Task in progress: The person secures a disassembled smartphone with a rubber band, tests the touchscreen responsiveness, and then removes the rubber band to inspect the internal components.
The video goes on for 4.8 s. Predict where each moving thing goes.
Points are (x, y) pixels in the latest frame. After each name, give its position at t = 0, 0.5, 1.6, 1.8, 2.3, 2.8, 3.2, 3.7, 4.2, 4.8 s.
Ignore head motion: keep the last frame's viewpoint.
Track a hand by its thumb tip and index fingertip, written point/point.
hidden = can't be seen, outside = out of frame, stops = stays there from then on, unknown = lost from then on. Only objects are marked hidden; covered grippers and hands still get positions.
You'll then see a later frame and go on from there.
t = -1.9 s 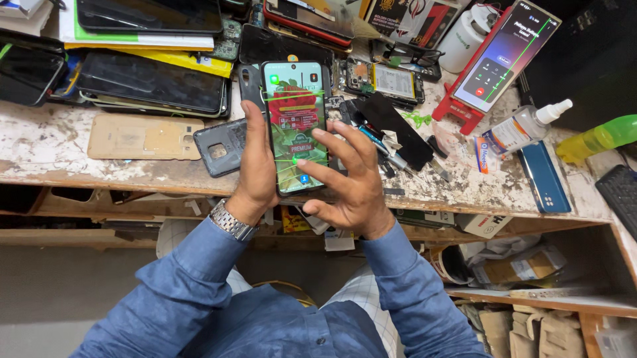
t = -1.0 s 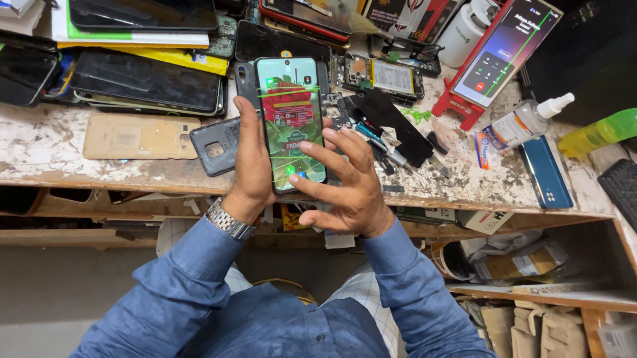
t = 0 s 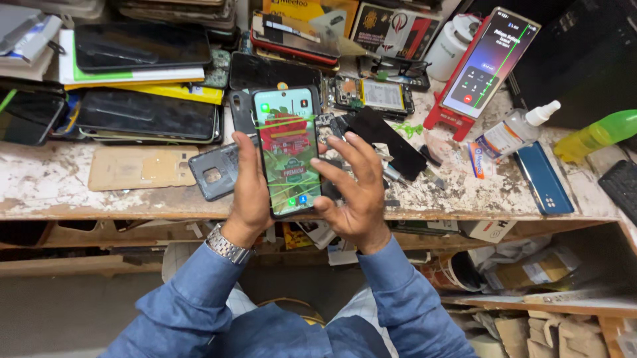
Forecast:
right hand: (307, 207)/(309, 163) (306, 207)/(311, 166) (296, 215)/(297, 161) (306, 200)/(312, 159) (321, 191)/(329, 163) (299, 213)/(301, 169) (297, 215)/(296, 171) (307, 203)/(309, 163) (299, 214)/(300, 168) (320, 188)/(325, 169)

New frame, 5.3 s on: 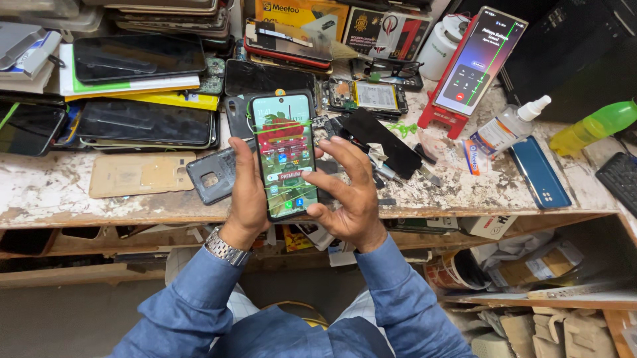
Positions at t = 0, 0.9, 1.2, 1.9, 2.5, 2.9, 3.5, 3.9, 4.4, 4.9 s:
thin green rubber band: (283, 127) (286, 130) (295, 133) (295, 132) (296, 133) (296, 132) (290, 129) stops
left hand: (229, 140)/(302, 134) (233, 141)/(305, 136) (240, 142)/(311, 138) (240, 142)/(311, 138) (242, 143)/(313, 141) (242, 142)/(312, 138) (235, 140)/(309, 134) stops
right hand: (305, 210)/(307, 173) (301, 212)/(300, 179) (307, 194)/(313, 143) (310, 196)/(316, 141) (318, 194)/(317, 142) (322, 188)/(322, 138) (326, 179)/(321, 138) (318, 180)/(309, 147) (330, 192)/(306, 165) (333, 193)/(308, 161)

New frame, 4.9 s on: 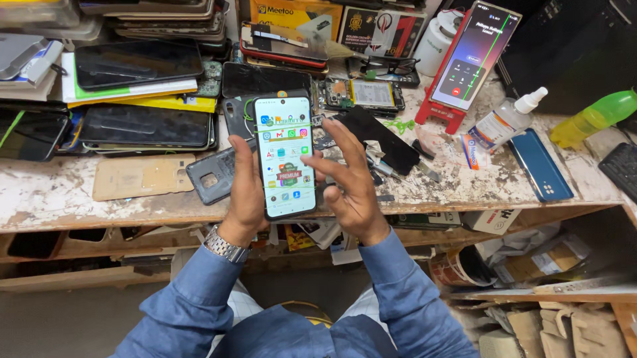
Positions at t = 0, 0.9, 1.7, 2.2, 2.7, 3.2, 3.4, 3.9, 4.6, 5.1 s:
thin green rubber band: (289, 190) (290, 191) (282, 186) (284, 188) (286, 191) (286, 191) (286, 190) (286, 191) (277, 190) (273, 210)
thin green rubber band: (284, 129) (284, 130) (271, 125) (276, 127) (280, 130) (281, 129) (278, 127) (275, 130) (281, 126) (270, 123)
left hand: (229, 140)/(303, 136) (231, 141)/(305, 135) (215, 139)/(292, 126) (224, 139)/(295, 131) (228, 142)/(300, 135) (229, 141)/(302, 137) (225, 141)/(300, 135) (227, 142)/(295, 133) (244, 135)/(301, 139) (266, 135)/(295, 140)
right hand: (328, 191)/(303, 161) (326, 184)/(312, 142) (301, 203)/(317, 136) (292, 213)/(290, 158) (301, 205)/(304, 169) (292, 209)/(294, 166) (311, 176)/(321, 153) (322, 181)/(321, 172) (293, 196)/(292, 188) (274, 226)/(279, 215)

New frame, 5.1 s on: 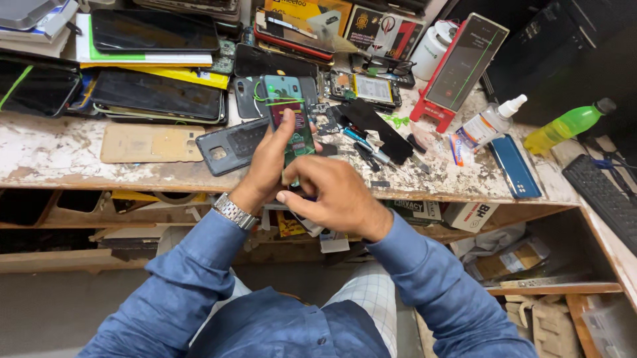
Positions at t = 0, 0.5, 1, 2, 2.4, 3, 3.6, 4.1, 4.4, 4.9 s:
black smartphone without back cover: (291, 127) (255, 142) (254, 147) (243, 134) (252, 142) (276, 162) (291, 188) (294, 190) (300, 194) (297, 188)
thin green rubber band: (289, 179) (278, 167) (284, 171) (295, 193) (410, 121) hidden hidden hidden hidden hidden
thin green rubber band: (286, 101) (242, 109) (240, 113) (219, 107) (238, 110) (271, 130) (291, 154) (301, 160) (308, 165) (305, 160)
left hand: (282, 111)/(306, 121) (221, 111)/(271, 117) (216, 116)/(270, 118) (203, 118)/(263, 115) (204, 122)/(270, 113) (266, 151)/(304, 153) (301, 184)/(312, 170) (307, 192)/(317, 159) (315, 196)/(324, 165) (307, 187)/(316, 155)
right hand: (289, 194)/(294, 184) (298, 206)/(307, 198) (304, 179)/(309, 176) (307, 191)/(311, 188) (416, 112)/(421, 110) (325, 172)/(324, 160) (309, 171)/(306, 152) (314, 168)/(316, 153) (321, 172)/(326, 166) (319, 169)/(323, 158)

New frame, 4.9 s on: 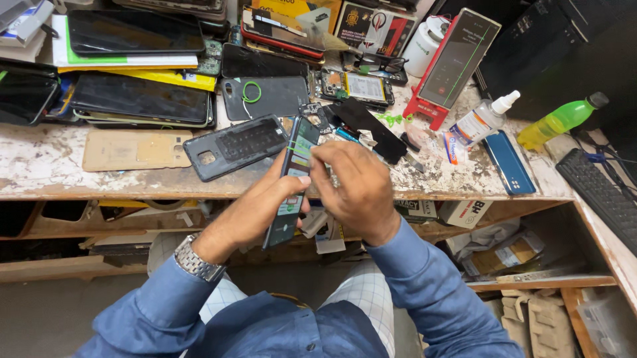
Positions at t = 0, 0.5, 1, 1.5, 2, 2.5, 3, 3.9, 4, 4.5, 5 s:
black smartphone without back cover: (292, 182) (298, 189) (305, 186) (276, 221) (247, 218) (274, 219) (270, 247) (280, 143) (280, 132) (329, 98) (333, 101)
thin green rubber band: (300, 152) (306, 160) (321, 163) (298, 201) (319, 203) (293, 198) (312, 199) hidden hidden hidden hidden
left hand: (302, 180)/(310, 148) (316, 187)/(322, 155) (313, 205)/(313, 149) (262, 237)/(308, 219) (221, 205)/(290, 219) (278, 224)/(294, 197) (266, 268)/(296, 236) (251, 125)/(301, 129) (262, 119)/(299, 117) (329, 104)/(297, 75) (302, 282)/(292, 276)
right hand: (314, 161)/(318, 150) (317, 172)/(319, 163) (332, 168)/(327, 166) (338, 174)/(332, 177) (337, 208)/(332, 211) (321, 224)/(295, 195) (317, 191)/(306, 196) (304, 192)/(317, 143) (290, 204)/(314, 133) (338, 155)/(326, 105) (367, 133)/(321, 109)

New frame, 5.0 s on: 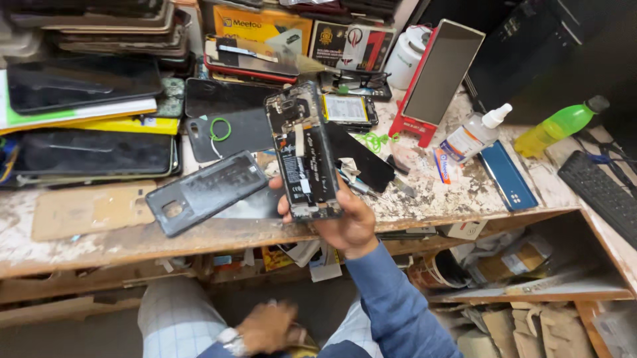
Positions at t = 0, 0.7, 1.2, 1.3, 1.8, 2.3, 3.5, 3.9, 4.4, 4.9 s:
black smartphone without back cover: (304, 152) (305, 80) (315, 103) (319, 115) (319, 143) (292, 191) (274, 217) stops
right hand: (343, 193)/(292, 157) (345, 107)/(297, 94) (370, 128)/(294, 117) (370, 142)/(299, 125) (370, 175)/(302, 150) (352, 225)/(275, 197) (279, 201)/(279, 189) (274, 204)/(275, 194) (278, 207)/(282, 199) (282, 203)/(283, 191)

